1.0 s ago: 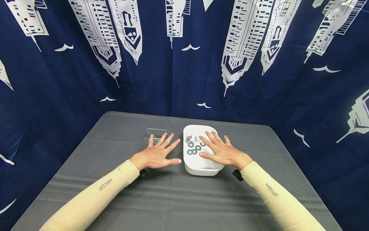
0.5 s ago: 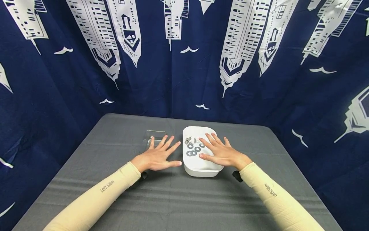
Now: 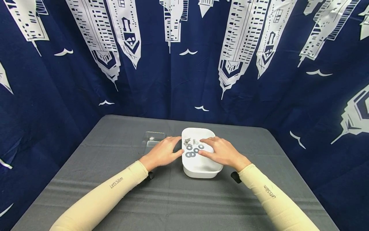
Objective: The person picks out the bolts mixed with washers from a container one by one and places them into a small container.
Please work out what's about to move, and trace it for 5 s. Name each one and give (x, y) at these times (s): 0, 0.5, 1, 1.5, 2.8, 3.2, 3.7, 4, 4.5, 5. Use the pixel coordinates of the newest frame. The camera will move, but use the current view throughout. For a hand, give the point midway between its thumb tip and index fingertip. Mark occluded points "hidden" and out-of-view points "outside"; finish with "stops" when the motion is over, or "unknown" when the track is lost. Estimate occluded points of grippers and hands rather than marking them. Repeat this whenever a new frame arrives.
right hand: (203, 146) (203, 145) (204, 145) (204, 141) (196, 131) (196, 132) (196, 135) (198, 137) (197, 138) (198, 141)

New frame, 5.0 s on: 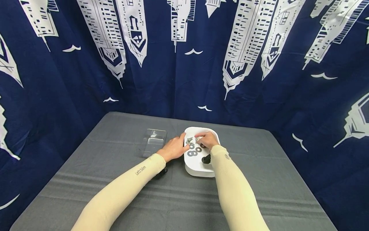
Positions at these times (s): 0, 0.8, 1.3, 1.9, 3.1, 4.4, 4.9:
small silver bolt: (197, 141) (195, 141) (195, 141) (196, 141) (195, 140) (197, 134) (198, 133)
right hand: (201, 141) (201, 142) (201, 142) (201, 142) (201, 141) (203, 134) (205, 132)

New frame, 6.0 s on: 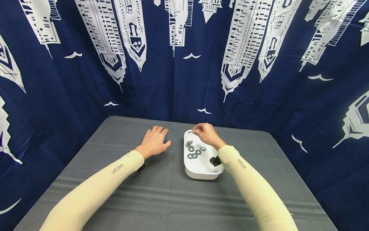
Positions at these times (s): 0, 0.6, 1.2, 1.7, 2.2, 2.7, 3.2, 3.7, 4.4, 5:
small silver bolt: (191, 132) (182, 131) (175, 131) (170, 131) (167, 130) (162, 128) (156, 127) (154, 128) (152, 134) (157, 147)
left hand: (173, 135) (162, 134) (154, 135) (152, 137) (152, 138) unknown
right hand: (197, 132) (190, 131) (184, 131) (180, 131) (176, 130) (171, 128) (166, 128) (163, 129) (160, 135) (157, 135)

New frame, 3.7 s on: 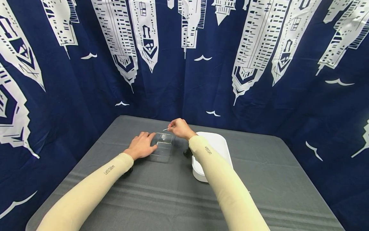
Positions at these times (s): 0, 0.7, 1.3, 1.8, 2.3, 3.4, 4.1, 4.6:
small silver bolt: (165, 130) (163, 135) (168, 149) (168, 149) (168, 149) (168, 149) (168, 149) hidden
left hand: (160, 139) (160, 139) (160, 139) (161, 139) (160, 139) (161, 139) (171, 137) (179, 138)
right hand: (172, 130) (169, 136) (166, 136) (169, 137) (173, 137) (189, 139) (197, 140) (203, 141)

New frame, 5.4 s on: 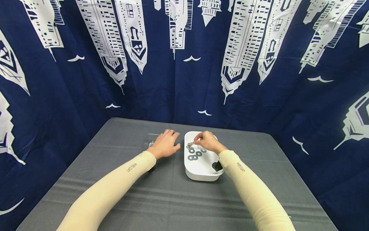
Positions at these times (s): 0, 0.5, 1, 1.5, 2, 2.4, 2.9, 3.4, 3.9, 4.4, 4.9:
left hand: (183, 139) (187, 140) (192, 142) stops

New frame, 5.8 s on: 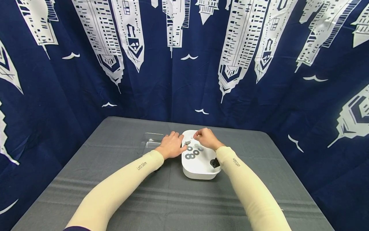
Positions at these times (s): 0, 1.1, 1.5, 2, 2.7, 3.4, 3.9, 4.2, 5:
small silver bolt: (192, 137) (186, 134) (182, 134) (178, 133) (171, 132) (165, 132) (160, 131) (158, 131) (153, 133)
left hand: (189, 141) (179, 138) (174, 137) (168, 136) (159, 135) (151, 136) stops
right hand: (198, 138) (192, 134) (188, 134) (184, 134) (177, 132) (171, 132) (166, 132) (164, 132) (160, 133)

